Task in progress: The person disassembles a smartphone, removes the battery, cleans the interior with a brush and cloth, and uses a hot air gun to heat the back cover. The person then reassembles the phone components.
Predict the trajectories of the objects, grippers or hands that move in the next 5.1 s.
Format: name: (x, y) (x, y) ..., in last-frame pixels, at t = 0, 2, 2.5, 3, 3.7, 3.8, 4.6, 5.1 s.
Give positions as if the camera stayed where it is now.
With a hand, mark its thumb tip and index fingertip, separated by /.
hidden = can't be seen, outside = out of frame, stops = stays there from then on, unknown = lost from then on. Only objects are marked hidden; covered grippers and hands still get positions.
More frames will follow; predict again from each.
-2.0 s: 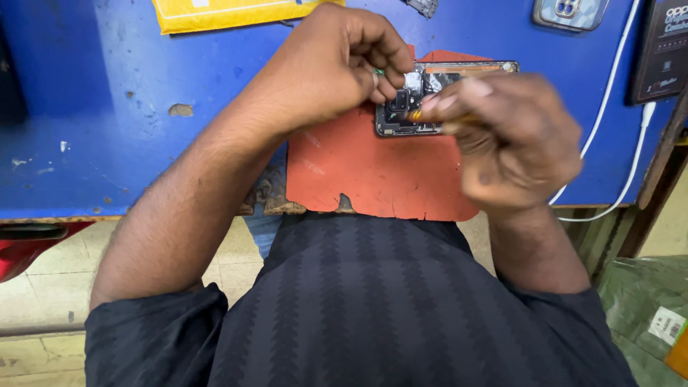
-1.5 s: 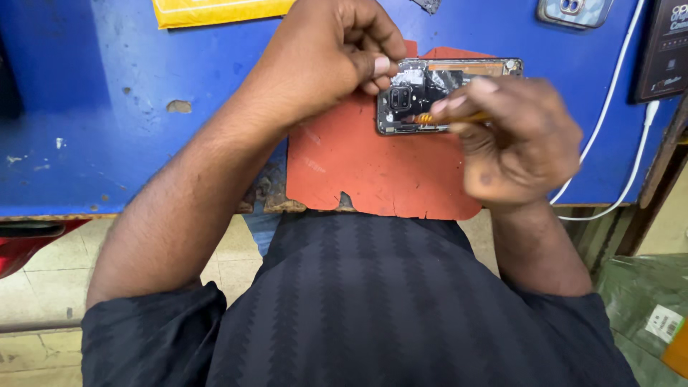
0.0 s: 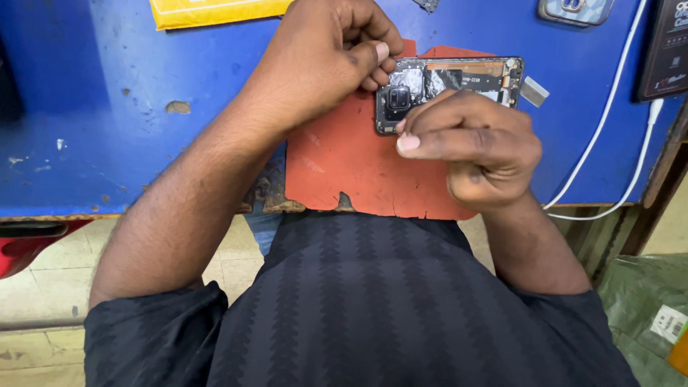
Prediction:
gold precision screwdriver: hidden (575, 85) (558, 76) (541, 81) stops
right hand: (432, 141)/(408, 132) (559, 86)/(615, 61) (548, 90)/(573, 50) (462, 136)/(456, 83) (418, 91)/(445, 91) (424, 81)/(446, 90) (430, 78)/(439, 83) (443, 74)/(445, 65)

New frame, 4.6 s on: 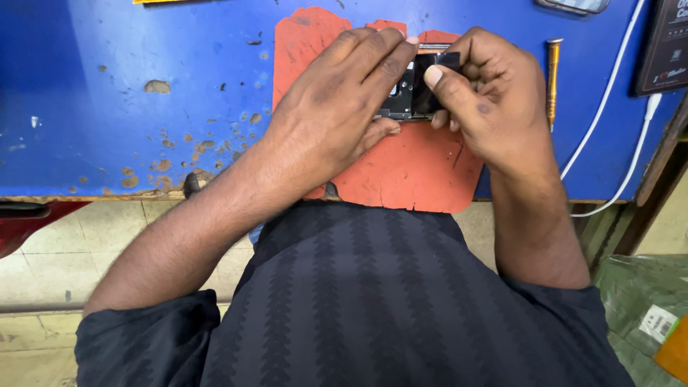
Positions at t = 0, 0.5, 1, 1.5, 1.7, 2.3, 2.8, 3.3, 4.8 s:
opened smartphone: (439, 83) (439, 83) (434, 82) (439, 82) (440, 83) (433, 69) (400, 89) (403, 96) (401, 101)
motherboard cover plate with black film: (413, 86) (407, 83) (352, 82) (310, 61) (315, 61) (320, 41) stops
left hand: (393, 136)/(411, 42) (384, 127)/(414, 26) (349, 123)/(367, 26) (330, 107)/outside (319, 105)/(315, 5) (388, 128)/(381, 59) (403, 121)/(417, 100) (401, 129)/(405, 119) (398, 134)/(411, 119)
right hand: (433, 71)/(442, 77) (448, 68)/(450, 58) (424, 130)/(438, 52) (425, 131)/(456, 53) (431, 130)/(460, 50) (401, 122)/(501, 55) (422, 98)/(432, 94) (404, 96)/(409, 90) (421, 94)/(425, 90)

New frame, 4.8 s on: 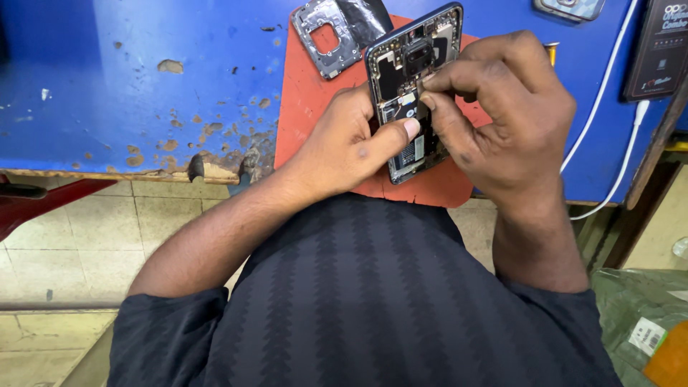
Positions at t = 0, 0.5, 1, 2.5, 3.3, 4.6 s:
opened smartphone: (414, 95) (414, 96) (417, 94) (483, 71) (504, 75) (504, 77)
small metal razor blade: hidden hidden hidden (575, 106) hidden (531, 90)
left hand: (410, 128)/(422, 113) (408, 127)/(420, 108) (410, 128)/(411, 116) (468, 12)/(522, 37) (510, 16)/(569, 32) (535, 24)/(570, 12)
right hand: (435, 88)/(442, 82) (432, 88)/(439, 83) (437, 89)/(449, 85) (533, 77)/(597, 38) (554, 69)/(578, 40) (525, 103)/(548, 90)

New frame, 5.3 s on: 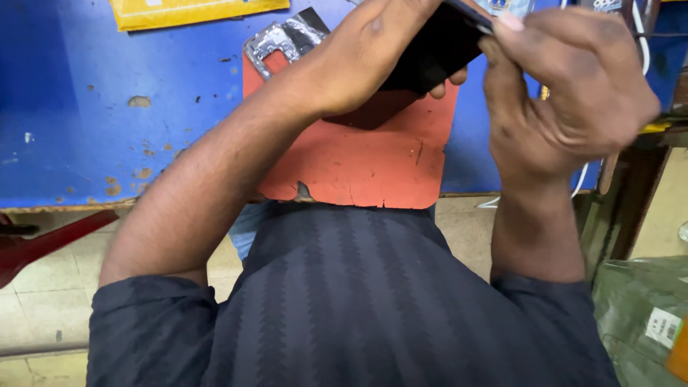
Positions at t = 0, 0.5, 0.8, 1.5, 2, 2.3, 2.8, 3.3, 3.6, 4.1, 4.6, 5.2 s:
opened smartphone: (414, 65) (408, 68) (406, 73) (416, 71) (420, 83) (417, 88) (417, 93) (430, 97) (432, 104) (430, 112) stops
small metal razor blade: (486, 29) (463, 12) (454, 17) (475, 18) (478, 47) (466, 60) (470, 60) (472, 78) (467, 89) (457, 100) (448, 98) (454, 94)
left hand: outside/(470, 44) outside/(444, 62) outside/(444, 52) (429, 3)/(456, 62) (429, 24)/(454, 95) (430, 13)/(440, 101) (432, 29)/(448, 108) (421, 65)/(445, 38) (421, 107)/(424, 81) (411, 119)/(428, 90) (403, 112)/(416, 87) (404, 97)/(413, 87)
right hand: (500, 53)/(514, 36) (483, 24)/(476, 2) (484, 28)/(466, 10) (505, 58)/(500, 41) (505, 73)/(505, 55) (488, 58)/(487, 60) (494, 76)/(499, 63) (496, 109)/(500, 88) (487, 118)/(490, 98) (473, 118)/(483, 101) (452, 110)/(470, 93) (463, 111)/(479, 95)

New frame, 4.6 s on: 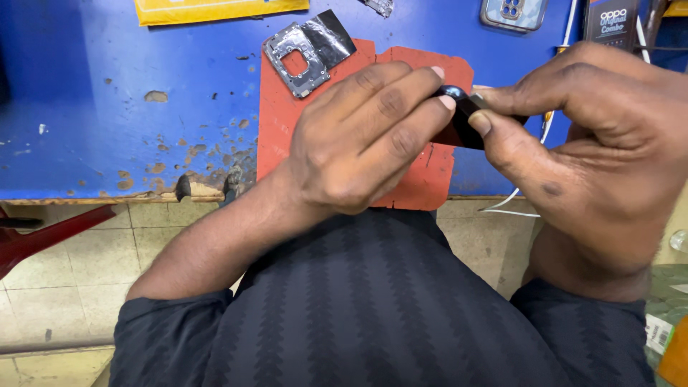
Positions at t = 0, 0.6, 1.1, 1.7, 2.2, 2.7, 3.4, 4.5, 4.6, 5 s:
opened smartphone: (449, 118) (448, 116) (445, 114) (443, 100) (450, 107) (458, 106) (442, 79) (462, 70) (459, 69) (456, 69)
small metal razor blade: (473, 103) (478, 99) (485, 97) (494, 67) (478, 79) (479, 71) (500, 74) hidden hidden hidden
left hand: (423, 116)/(442, 92) (425, 100)/(437, 91) (407, 96)/(420, 90) (394, 105)/(400, 89) (427, 106)/(440, 74) (475, 134)/(455, 59) (458, 95)/(432, 75) (425, 108)/(510, 39) (429, 106)/(511, 38) (436, 98)/(502, 45)
right hand: (476, 116)/(496, 98) (486, 117)/(503, 101) (497, 120)/(511, 107) (509, 103)/(523, 90) (498, 114)/(504, 93) (498, 97)/(508, 82) (503, 74)/(512, 68) (468, 84)/(474, 65) (463, 85)/(474, 66) (458, 84)/(469, 67)

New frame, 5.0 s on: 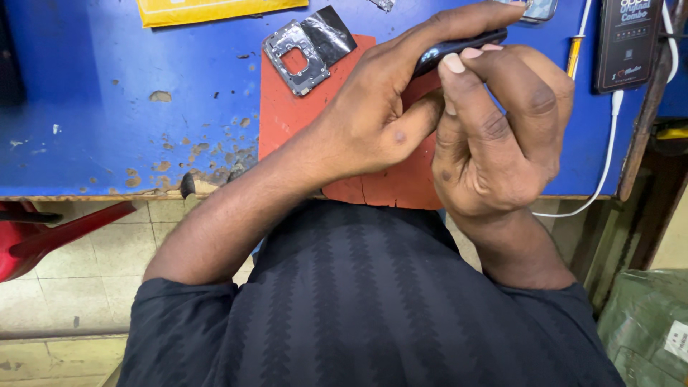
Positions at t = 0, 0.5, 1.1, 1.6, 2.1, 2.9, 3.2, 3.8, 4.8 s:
opened smartphone: (439, 62) (431, 52) (423, 68) (409, 72) (417, 78) (445, 84) (441, 91) (453, 98) (445, 93)
small metal razor blade: hidden (448, 90) (442, 95) (453, 28) (454, 30) (475, 54) (460, 65) (461, 61) (459, 77)
left hand: (423, 93)/(481, 36) (440, 57)/(471, 12) (403, 11)/(440, 45) (414, 5)/(447, 57) (414, 14)/(445, 51) (427, 91)/(418, 54) (429, 110)/(420, 68) (448, 94)/(438, 63) (438, 82)/(435, 60)
right hand: (439, 77)/(446, 59) (480, 85)/(481, 65) (449, 106)/(462, 80) (484, 39)/(488, 39) (484, 31)/(463, 29) (476, 83)/(486, 58) (466, 93)/(468, 71) (470, 74)/(474, 59) (462, 78)/(463, 80)

